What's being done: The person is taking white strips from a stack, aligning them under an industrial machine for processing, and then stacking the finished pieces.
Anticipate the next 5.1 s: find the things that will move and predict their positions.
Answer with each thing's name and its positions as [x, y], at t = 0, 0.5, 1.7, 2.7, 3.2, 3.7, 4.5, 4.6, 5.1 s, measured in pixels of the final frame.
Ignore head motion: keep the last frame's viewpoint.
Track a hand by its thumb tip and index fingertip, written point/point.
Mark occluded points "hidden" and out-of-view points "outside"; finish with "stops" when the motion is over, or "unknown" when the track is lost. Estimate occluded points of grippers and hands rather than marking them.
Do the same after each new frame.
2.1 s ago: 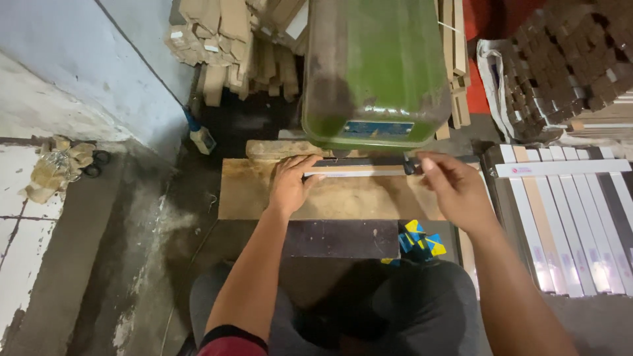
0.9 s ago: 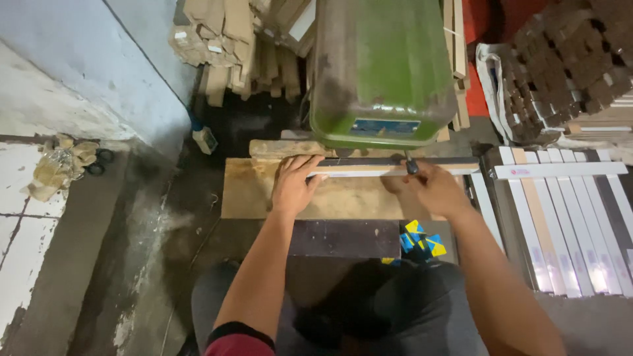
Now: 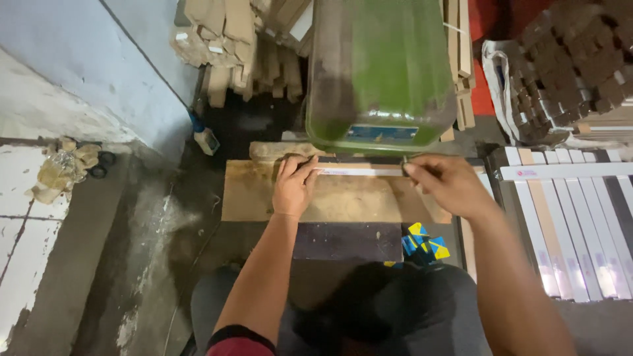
bundle of black, tan and white strips: [396, 168] [396, 170] [298, 178] [279, 171] [279, 172] [278, 171] [277, 166] stops
machine feed lever with black knobs: [408, 166] [420, 164] [408, 168] [408, 168] [413, 168] [419, 161] [411, 171] [410, 170] [416, 159]
left hand: [319, 172]/[319, 160] [318, 173]/[317, 161] [217, 185]/[209, 167] [328, 177]/[326, 159] [326, 179]/[326, 160] [325, 177]/[326, 159] [328, 169]/[330, 154] stops
right hand: [410, 168]/[405, 170] [392, 141]/[400, 139] [371, 196]/[376, 171] [354, 182]/[367, 163] [425, 158]/[416, 177] [396, 151]/[402, 159] [414, 167]/[404, 171] [414, 168]/[403, 172] [395, 148]/[399, 155]

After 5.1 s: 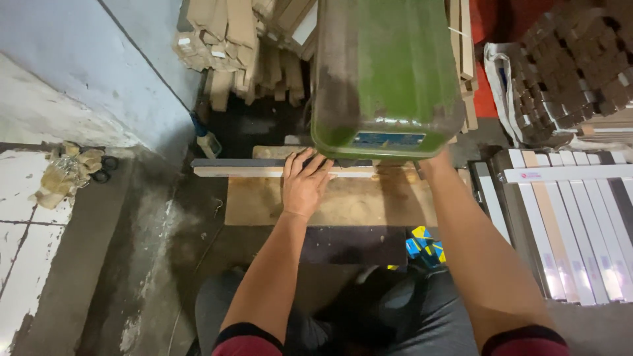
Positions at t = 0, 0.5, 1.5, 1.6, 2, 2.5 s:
bundle of black, tan and white strips: [282, 168] [280, 172] [420, 319] outside outside outside
left hand: [330, 172]/[332, 161] [329, 176]/[333, 159] [404, 320]/[432, 305] [454, 355]/[471, 338] [406, 333]/[407, 322] [407, 340]/[411, 332]
right hand: [398, 151]/[402, 158] [430, 203]/[410, 202] [433, 327]/[437, 303] outside/[492, 342] outside outside

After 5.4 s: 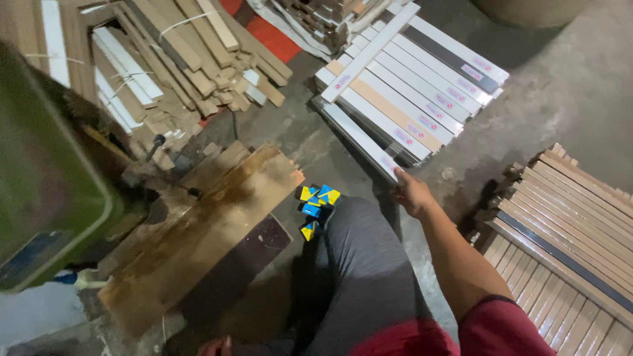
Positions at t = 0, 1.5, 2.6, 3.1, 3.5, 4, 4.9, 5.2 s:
bundle of white strips with pink logo: [360, 141] [262, 251] [205, 207] [200, 204] stops
machine feed lever with black knobs: [158, 141] [158, 141] [158, 141] [158, 141] [158, 141] [158, 141] [211, 169] [182, 157]
left hand: [228, 336]/[225, 338] [207, 352]/[207, 322] [134, 271]/[126, 273] [126, 266]/[120, 270] [121, 269]/[119, 273] [123, 271]/[117, 274] [185, 228]/[177, 219] [180, 229]/[173, 219]
right hand: [396, 169]/[394, 176] [273, 196]/[291, 165] [251, 163]/[261, 157] [252, 155]/[258, 155] [253, 154]/[258, 155] [254, 154]/[261, 155] [193, 163]/[197, 165] [111, 115]/[113, 119]

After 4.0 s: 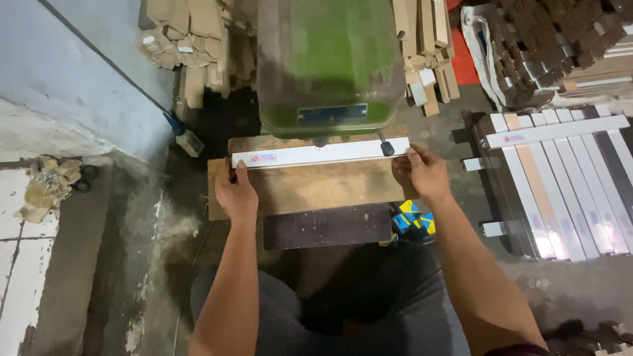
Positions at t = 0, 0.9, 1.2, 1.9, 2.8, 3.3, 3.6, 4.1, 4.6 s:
machine feed lever with black knobs: [387, 147] [396, 141] [409, 118] [399, 132] [376, 149] [404, 126] [399, 140] [394, 156] [394, 156]
left hand: [241, 165]/[230, 162] [308, 166]/[307, 154] [304, 164]/[305, 153] [307, 164]/[305, 154] [296, 166]/[308, 152] [295, 169]/[307, 152] [305, 166]/[309, 153] [304, 166]/[291, 157] [247, 168]/[245, 171]
right hand: [411, 148]/[410, 152] [379, 123]/[373, 125] [387, 43]/[376, 46] [403, 151]/[400, 136] [414, 55]/[411, 57] [398, 64]/[391, 60] [383, 132]/[390, 123] [406, 151]/[408, 153] [419, 150]/[419, 156]

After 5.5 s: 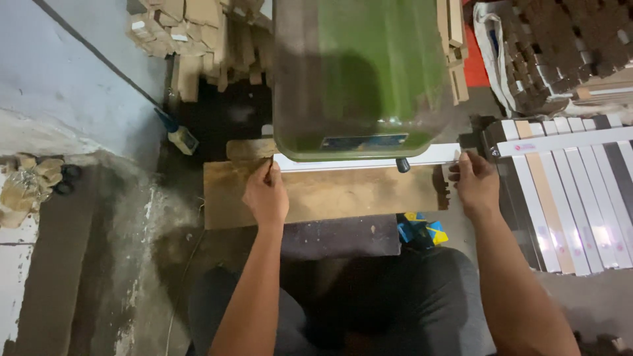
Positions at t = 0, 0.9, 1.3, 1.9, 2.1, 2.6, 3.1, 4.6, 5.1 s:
bundle of white strips with pink logo: [368, 161] [371, 163] [370, 159] [370, 161] [369, 161] [370, 161] [370, 161] [406, 158] [407, 157]
machine feed lever with black knobs: [403, 164] [404, 166] [405, 167] [425, 151] [427, 151] [401, 170] [409, 140] [399, 161] [399, 161]
left hand: [277, 166]/[275, 163] [313, 185]/[313, 166] [312, 185]/[313, 161] [318, 187]/[318, 163] [317, 187]/[319, 164] [312, 182]/[318, 166] [315, 180]/[319, 168] [314, 169]/[315, 166] [313, 170]/[315, 168]
right hand: [463, 154]/[463, 158] [386, 81]/[378, 83] [443, 66]/[436, 40] [427, 170]/[424, 153] [427, 162]/[425, 148] [458, 81]/[448, 83] [410, 111]/[400, 107] [497, 158]/[494, 161] [496, 157]/[495, 159]

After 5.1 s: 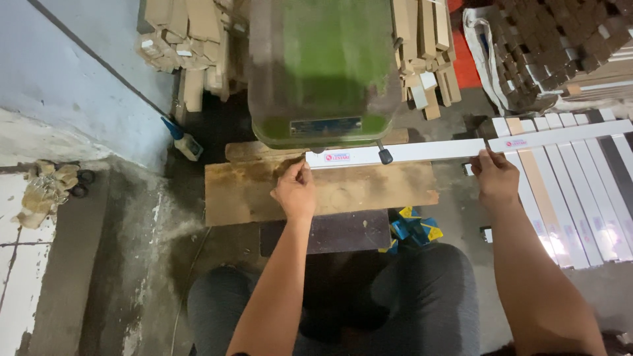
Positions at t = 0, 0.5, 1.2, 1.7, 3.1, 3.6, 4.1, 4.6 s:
machine feed lever with black knobs: [385, 155] [385, 155] [399, 132] [413, 107] [378, 159] [383, 150] [380, 156] [380, 156]
right hand: [483, 151]/[484, 154] [425, 133]/[422, 136] [367, 66]/[363, 61] [405, 126]/[408, 91] [408, 57]/[402, 62] [385, 112]/[378, 108] [434, 168]/[438, 146] [486, 159]/[490, 154]

